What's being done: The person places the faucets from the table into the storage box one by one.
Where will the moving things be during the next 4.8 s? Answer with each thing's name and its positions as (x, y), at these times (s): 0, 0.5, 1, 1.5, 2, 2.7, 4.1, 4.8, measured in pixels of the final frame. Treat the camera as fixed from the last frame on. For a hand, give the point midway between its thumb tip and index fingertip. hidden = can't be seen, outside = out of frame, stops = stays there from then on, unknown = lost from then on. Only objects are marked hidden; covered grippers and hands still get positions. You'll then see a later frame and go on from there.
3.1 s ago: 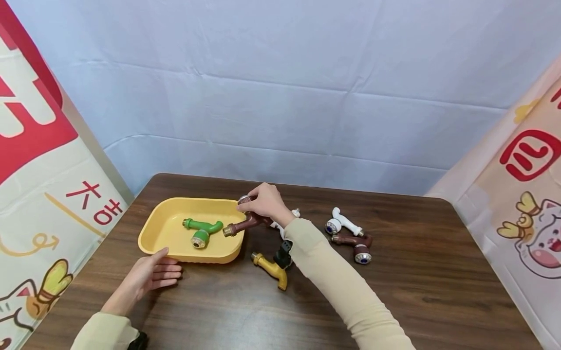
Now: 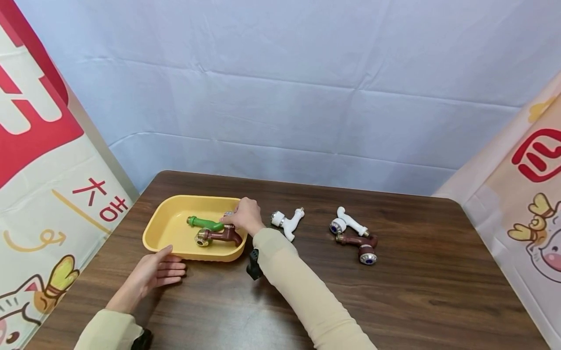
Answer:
brown faucet: (226, 233) (222, 230) (219, 224) (219, 223) (221, 223) stops
right hand: (235, 219) (233, 217) (237, 214) (240, 215) (242, 217) (240, 219) (263, 225) (275, 242)

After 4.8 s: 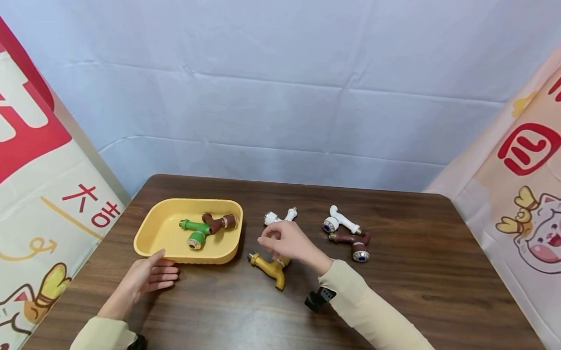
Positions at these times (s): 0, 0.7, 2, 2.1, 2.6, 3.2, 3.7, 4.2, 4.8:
right hand: (267, 242) (276, 252) (288, 256) (288, 255) (287, 256) (288, 256) (286, 258) stops

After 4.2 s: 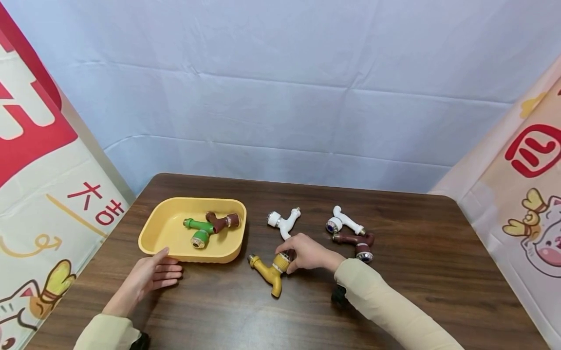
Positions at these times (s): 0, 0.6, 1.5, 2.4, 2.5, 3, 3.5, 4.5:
yellow faucet: (272, 272) (271, 271) (268, 259) (245, 239) (242, 237) (233, 224) (223, 215) (208, 205)
right hand: (287, 262) (287, 262) (284, 252) (263, 234) (261, 232) (251, 220) (242, 210) (225, 202)

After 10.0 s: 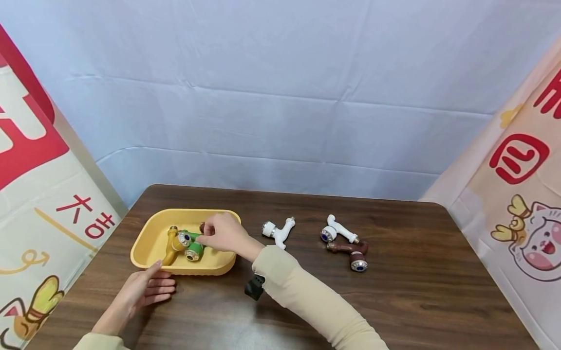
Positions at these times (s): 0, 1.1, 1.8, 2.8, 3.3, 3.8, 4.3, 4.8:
right hand: (210, 240) (243, 241) (262, 245) (289, 238) (293, 225) stops

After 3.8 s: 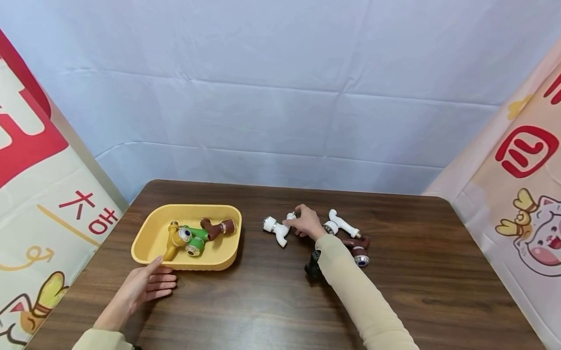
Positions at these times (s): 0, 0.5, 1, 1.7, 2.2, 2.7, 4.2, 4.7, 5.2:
white faucet: (280, 228) (279, 228) (277, 228) (277, 230) (279, 228) (278, 225) (240, 213) (228, 213) (216, 215)
right hand: (296, 215) (295, 218) (295, 217) (295, 218) (296, 216) (295, 211) (264, 199) (254, 199) (242, 201)

